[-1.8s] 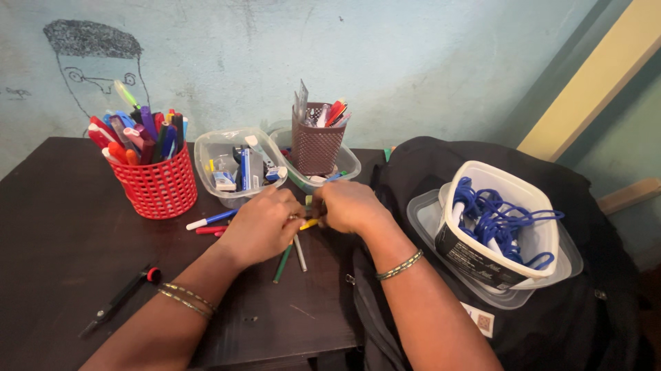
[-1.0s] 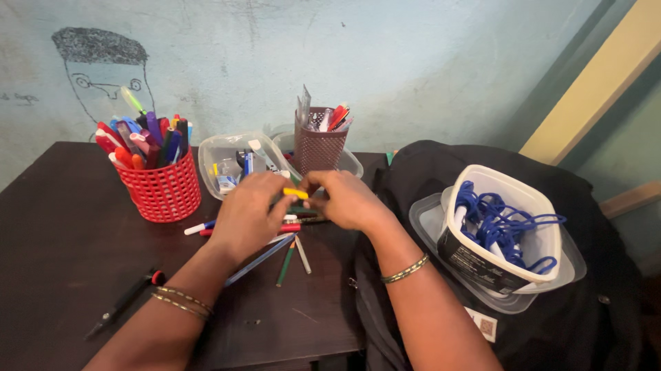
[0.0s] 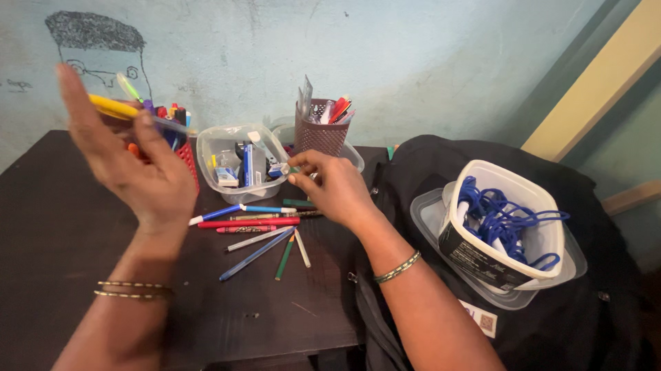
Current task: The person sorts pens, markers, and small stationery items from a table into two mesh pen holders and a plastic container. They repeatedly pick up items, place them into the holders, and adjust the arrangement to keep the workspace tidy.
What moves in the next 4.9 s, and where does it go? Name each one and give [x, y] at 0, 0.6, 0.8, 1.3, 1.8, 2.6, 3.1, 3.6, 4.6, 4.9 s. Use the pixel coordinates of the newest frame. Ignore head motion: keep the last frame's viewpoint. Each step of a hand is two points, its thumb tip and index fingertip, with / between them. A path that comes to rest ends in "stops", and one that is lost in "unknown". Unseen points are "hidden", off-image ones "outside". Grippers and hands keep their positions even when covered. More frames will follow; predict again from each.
yellow-capped pen: [138, 114] [132, 113] [137, 105] [142, 102] [152, 128] [159, 133] [164, 137] stops
red marker: [249, 223] [249, 223] [249, 223] [249, 223] [249, 223] [249, 223] [269, 225] [278, 211] [274, 183] [274, 179]
left hand: [141, 130]/[78, 98] [122, 126]/[89, 86] [138, 113]/[115, 79] [147, 127]/[122, 81] [158, 139]/[145, 109] [205, 138]/[189, 114] [275, 181]/[268, 169] [278, 189]/[273, 174] [277, 186]/[276, 165] [275, 182]/[275, 166]
right hand: [290, 178]/[292, 164] [289, 180]/[291, 170] [289, 181]/[292, 171] [290, 179]/[293, 170] [296, 169]/[298, 163] [294, 220]/[287, 211] [301, 233]/[300, 219] [299, 210]/[301, 203] [296, 159]/[297, 155] [296, 159]/[300, 154]

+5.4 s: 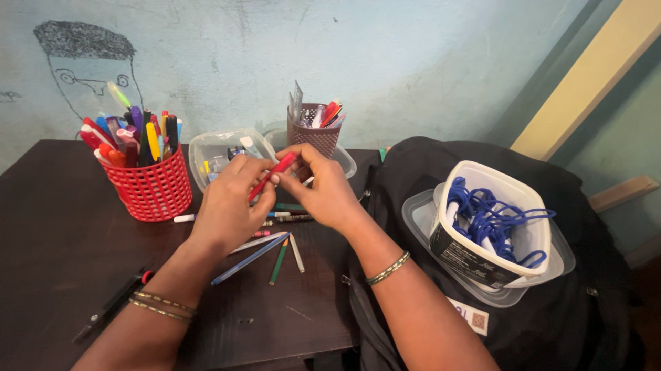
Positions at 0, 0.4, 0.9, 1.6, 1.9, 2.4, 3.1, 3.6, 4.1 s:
red marker: [268, 177] [273, 172] [277, 173] [264, 165] [236, 147] [142, 121] [128, 110] [126, 112] [141, 112]
green stick with a pale end: [306, 182] [303, 182] [304, 182] [287, 175] [278, 179] [272, 184] [271, 185] [268, 175] hidden
left hand: [270, 186]/[270, 167] [269, 185]/[272, 169] [272, 185]/[274, 172] [258, 176]/[261, 158] [233, 158]/[233, 137] [155, 128]/[142, 123] [137, 129]/[107, 99] [137, 127]/[102, 101] [149, 146]/[125, 105]
right hand: [274, 179]/[280, 157] [277, 178]/[277, 152] [282, 184]/[278, 148] [280, 180]/[280, 145] [277, 190]/[268, 174] [273, 192]/[266, 179] [273, 194]/[266, 180] [277, 182]/[273, 172] [302, 159]/[300, 156]

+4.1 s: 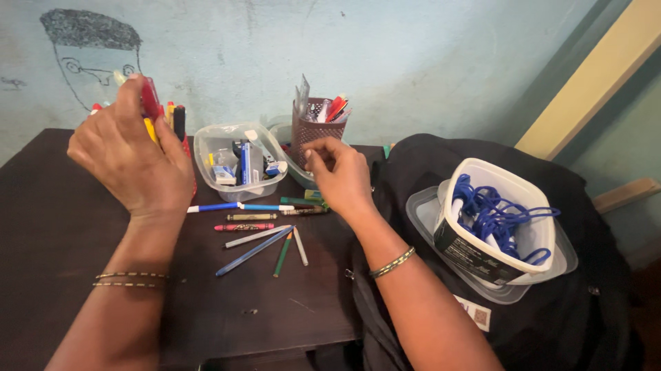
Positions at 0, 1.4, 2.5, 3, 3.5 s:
red marker: [150, 101] [147, 90] [161, 117] stops
left hand: [157, 136]/[135, 93] [148, 133]/[131, 86] [230, 146]/[226, 135] [221, 202]/[222, 201] [225, 203]/[228, 203]
right hand: [310, 153]/[308, 150] [308, 156]/[307, 155] [285, 197]/[279, 189] [282, 215]/[269, 210] [296, 217]/[288, 212]

